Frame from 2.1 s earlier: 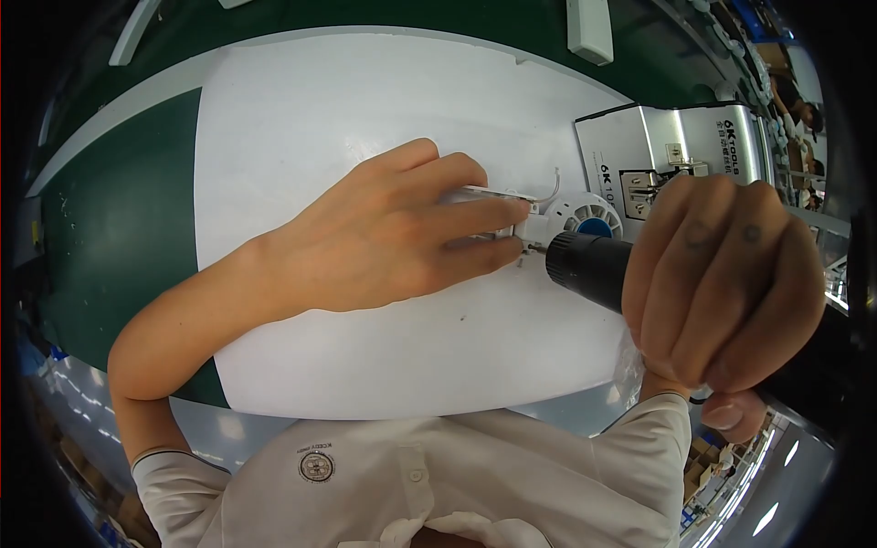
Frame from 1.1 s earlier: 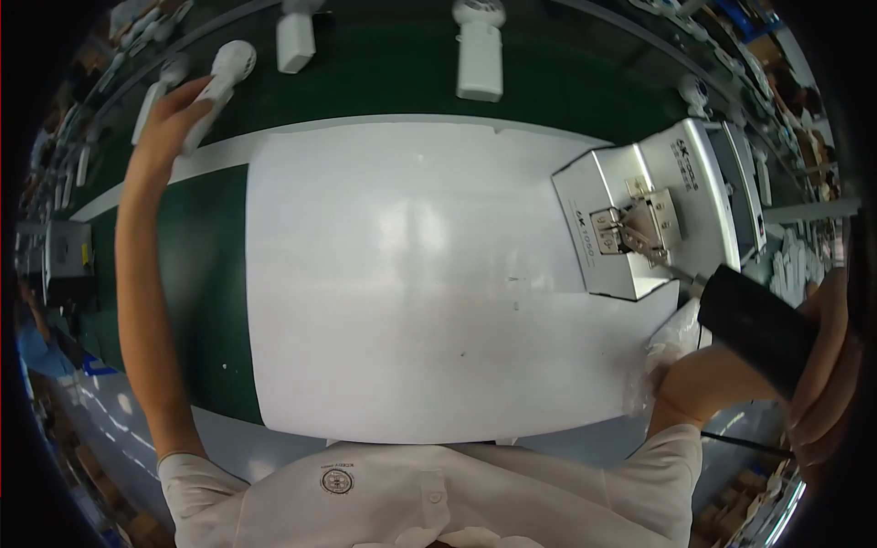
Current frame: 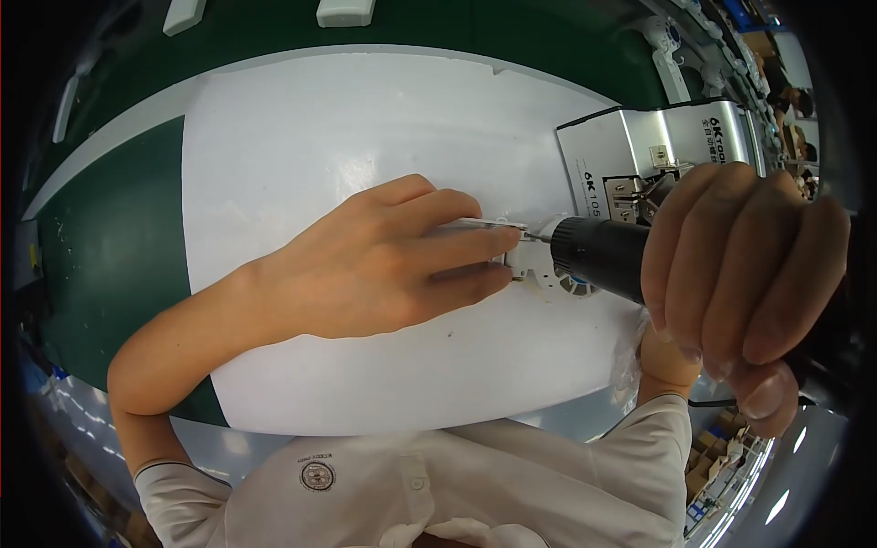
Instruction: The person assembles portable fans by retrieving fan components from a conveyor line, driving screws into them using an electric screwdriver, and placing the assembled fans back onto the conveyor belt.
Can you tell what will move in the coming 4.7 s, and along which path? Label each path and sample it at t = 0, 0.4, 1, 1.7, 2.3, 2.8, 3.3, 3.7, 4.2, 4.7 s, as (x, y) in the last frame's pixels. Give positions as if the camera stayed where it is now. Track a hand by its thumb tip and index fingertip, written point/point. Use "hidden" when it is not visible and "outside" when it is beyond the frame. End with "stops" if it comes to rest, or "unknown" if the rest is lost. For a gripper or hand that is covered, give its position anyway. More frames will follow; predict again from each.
black electric screwdriver: (619, 259) (632, 270) (657, 314) (614, 304) (589, 290) (734, 341) (755, 305) (748, 252) (654, 316) (611, 285)
white portable fan: (510, 253) (513, 255) (513, 244) (501, 241) (491, 245) outside stops
white portable fan: (345, 11) (345, 11) (345, 11) (345, 11) (345, 11) (345, 11) (143, 19) (478, 208) (505, 280) (513, 277)
left hand: (470, 268)/(484, 263) (470, 272)/(489, 268) (465, 263)/(476, 256) (464, 260)/(472, 259) (462, 261)/(477, 256) outside (138, 26)/(149, 24) (435, 234)/(473, 210) (468, 288)/(482, 284) (467, 284)/(480, 284)
right hand: (708, 419)/(756, 356) (752, 442)/(795, 413) (765, 484)/(791, 459) (684, 481)/(719, 464) (666, 443)/(693, 407) (807, 451)/(817, 430) (812, 404)/(824, 383) (821, 401)/(838, 367) (711, 509)/(751, 486) (679, 444)/(712, 400)

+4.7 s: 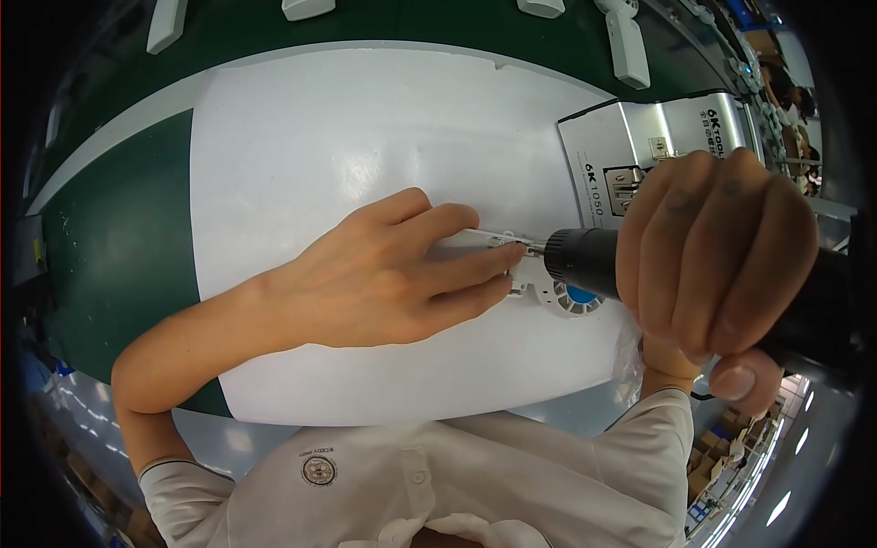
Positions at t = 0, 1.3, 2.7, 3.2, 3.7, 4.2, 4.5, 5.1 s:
black electric screwdriver: (610, 263) (593, 289) (750, 317) (783, 294) (726, 238) (606, 238) (590, 227) (710, 228)
white portable fan: (514, 267) (510, 237) outside (128, 53) stops
white portable fan: (540, 7) (540, 7) (540, 7) outside (506, 258) (507, 257) (508, 252) (514, 214)
left hand: (468, 273)/(482, 273) (460, 257)/(477, 252) outside (195, 44)/(202, 8) (458, 263)/(493, 255) (473, 260)/(481, 259) (471, 259)/(481, 256) (471, 235)/(484, 226)
right hand: (683, 426)/(716, 377) (661, 438)/(690, 421) (779, 467)/(810, 445) unknown

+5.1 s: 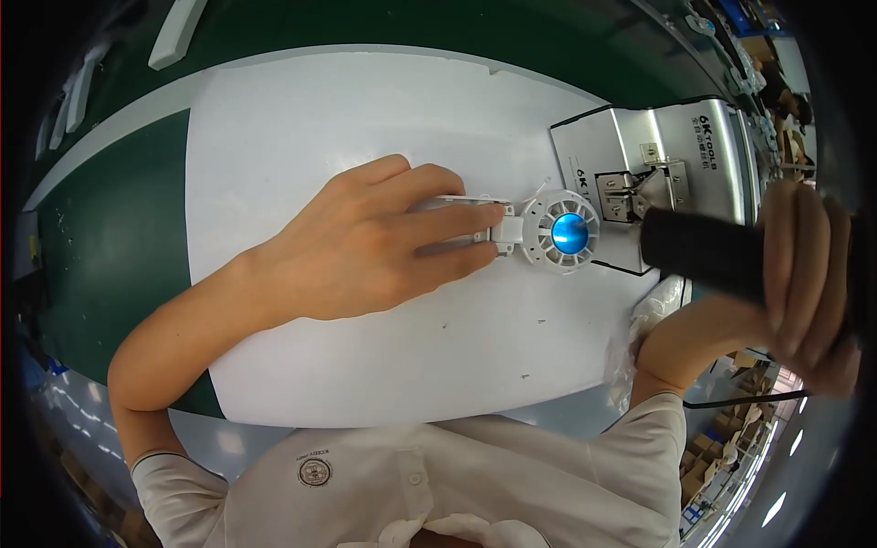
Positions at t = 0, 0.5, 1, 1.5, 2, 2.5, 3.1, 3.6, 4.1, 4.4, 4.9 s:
black electric screwdriver: (708, 252) (601, 275) (567, 268) (739, 385) (709, 340) (754, 246) (654, 295) (597, 260) (594, 255) (738, 227) (610, 283)
white portable fan: (500, 229) (497, 225) (494, 225) (181, 22) hidden hidden hidden hidden hidden hidden hidden
white portable fan: (178, 30) (178, 30) (178, 30) (178, 30) (103, 65) outside (524, 269) (499, 255) (498, 256) (508, 210) (461, 212)
left hand: (456, 249)/(470, 240) (457, 248)/(466, 242) (456, 248)/(464, 243) (318, 44)/(323, 7) (108, 53)/(101, 75) (283, 84)/(298, 4) (454, 273)/(482, 271) (455, 272)/(469, 270) (456, 275)/(472, 270) (454, 242)/(473, 237) (454, 247)/(460, 243)
right hand: (826, 354)/(840, 298) (691, 441)/(731, 407) (653, 424)/(684, 391) unknown

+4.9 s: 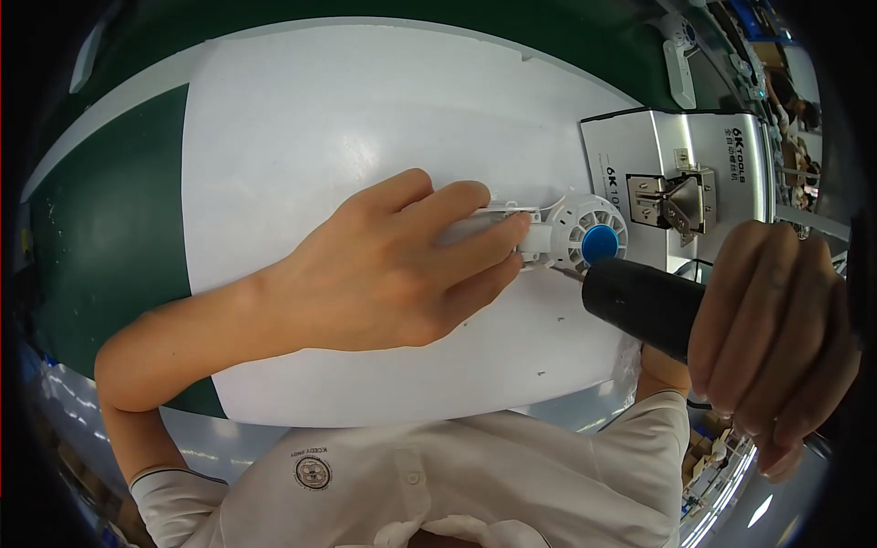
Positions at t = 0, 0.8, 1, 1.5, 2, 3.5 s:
black electric screwdriver: (654, 306) (647, 308) (769, 371) (798, 356) (792, 301) (785, 259)
white portable fan: (529, 237) (576, 270) (574, 57) hidden hidden hidden
white portable fan: (678, 66) (678, 66) (678, 66) (678, 66) (657, 26) (552, 236)
left hand: (480, 250)/(487, 246) (477, 255)/(497, 251) (364, 147)/(422, 101) outside (530, 24)/outside (490, 251)/(518, 243)
right hand: (740, 476)/(776, 451) (670, 437)/(702, 423) unknown

